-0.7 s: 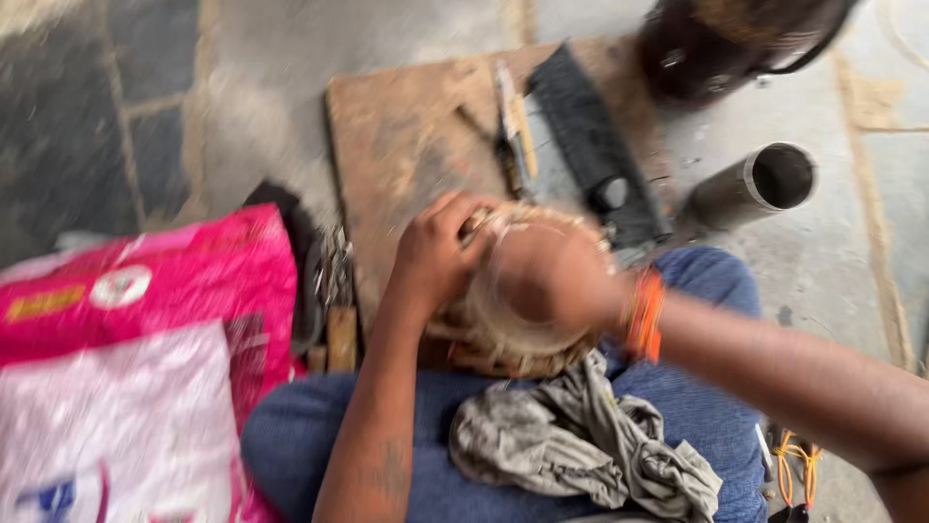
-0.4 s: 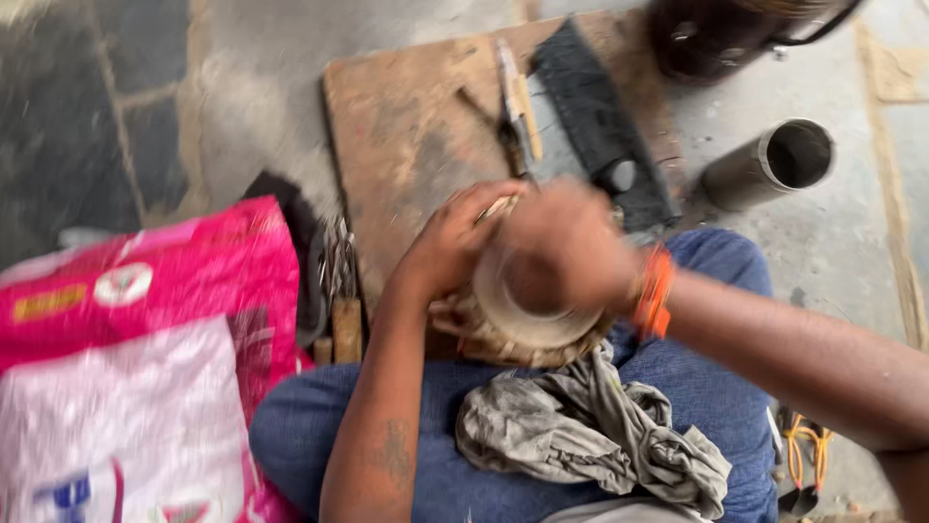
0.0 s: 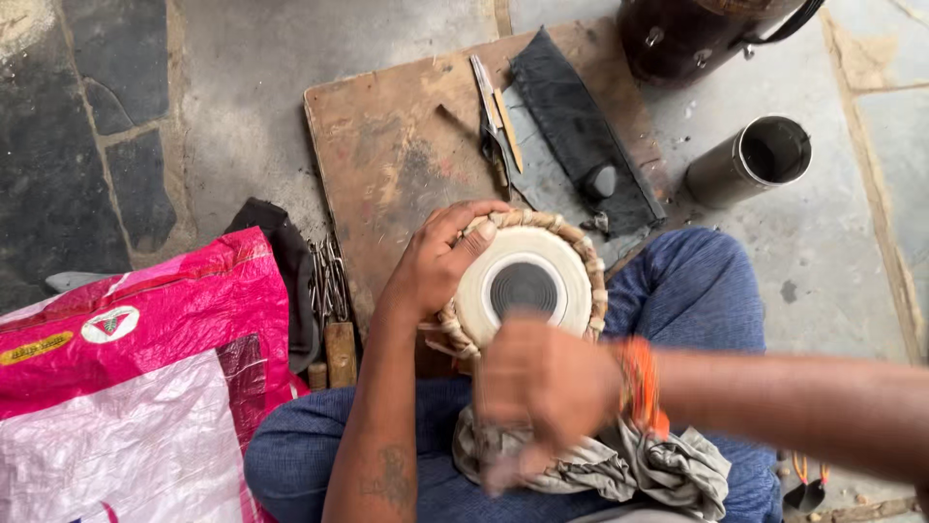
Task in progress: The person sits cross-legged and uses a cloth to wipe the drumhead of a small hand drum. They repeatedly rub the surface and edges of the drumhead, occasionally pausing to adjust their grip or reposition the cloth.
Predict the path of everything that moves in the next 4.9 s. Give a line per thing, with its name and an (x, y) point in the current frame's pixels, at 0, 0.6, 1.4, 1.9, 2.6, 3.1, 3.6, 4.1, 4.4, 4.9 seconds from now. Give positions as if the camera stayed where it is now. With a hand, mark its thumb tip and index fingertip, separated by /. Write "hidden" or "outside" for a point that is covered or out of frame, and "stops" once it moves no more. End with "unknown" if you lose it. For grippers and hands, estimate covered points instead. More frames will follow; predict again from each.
left hand: (487, 234)/(500, 209) (487, 228)/(465, 212) (488, 224)/(502, 195) (482, 222)/(479, 199) (488, 221)/(491, 195) (482, 226)/(466, 191) (477, 217)/(483, 199) (473, 217)/(474, 208) (483, 216)/(480, 181) (477, 219)/(468, 215)
right hand: (510, 397)/(491, 365) (500, 368)/(485, 331) (501, 307)/(498, 263) (519, 365)/(498, 323) (513, 306)/(502, 262) (515, 403)/(489, 370) (491, 304)/(481, 265) (499, 345)/(484, 312) (501, 362)/(483, 331) (494, 336)/(483, 305)

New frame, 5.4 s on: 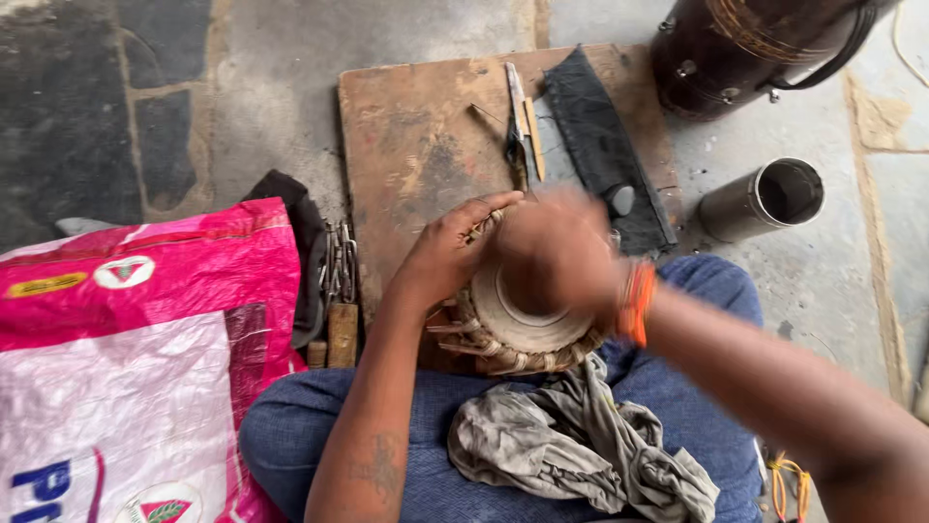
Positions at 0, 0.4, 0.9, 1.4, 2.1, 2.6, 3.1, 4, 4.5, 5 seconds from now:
left hand: (513, 226)/(510, 191) (505, 224)/(481, 210) (508, 229)/(500, 208) (509, 231)/(475, 217) (516, 235)/(513, 203) (515, 233)/(510, 208) (514, 225)/(516, 195) (515, 225)/(520, 186) (509, 226)/(510, 202) (504, 213)/(473, 175)
right hand: (502, 312)/(502, 282) (501, 296)/(503, 268) (504, 339)/(504, 313) (509, 365)/(509, 340) (505, 362)/(510, 341) (503, 372)/(507, 353) (508, 287)/(521, 274) (508, 287)/(524, 279) (498, 373)/(513, 358) (504, 270)/(520, 272)

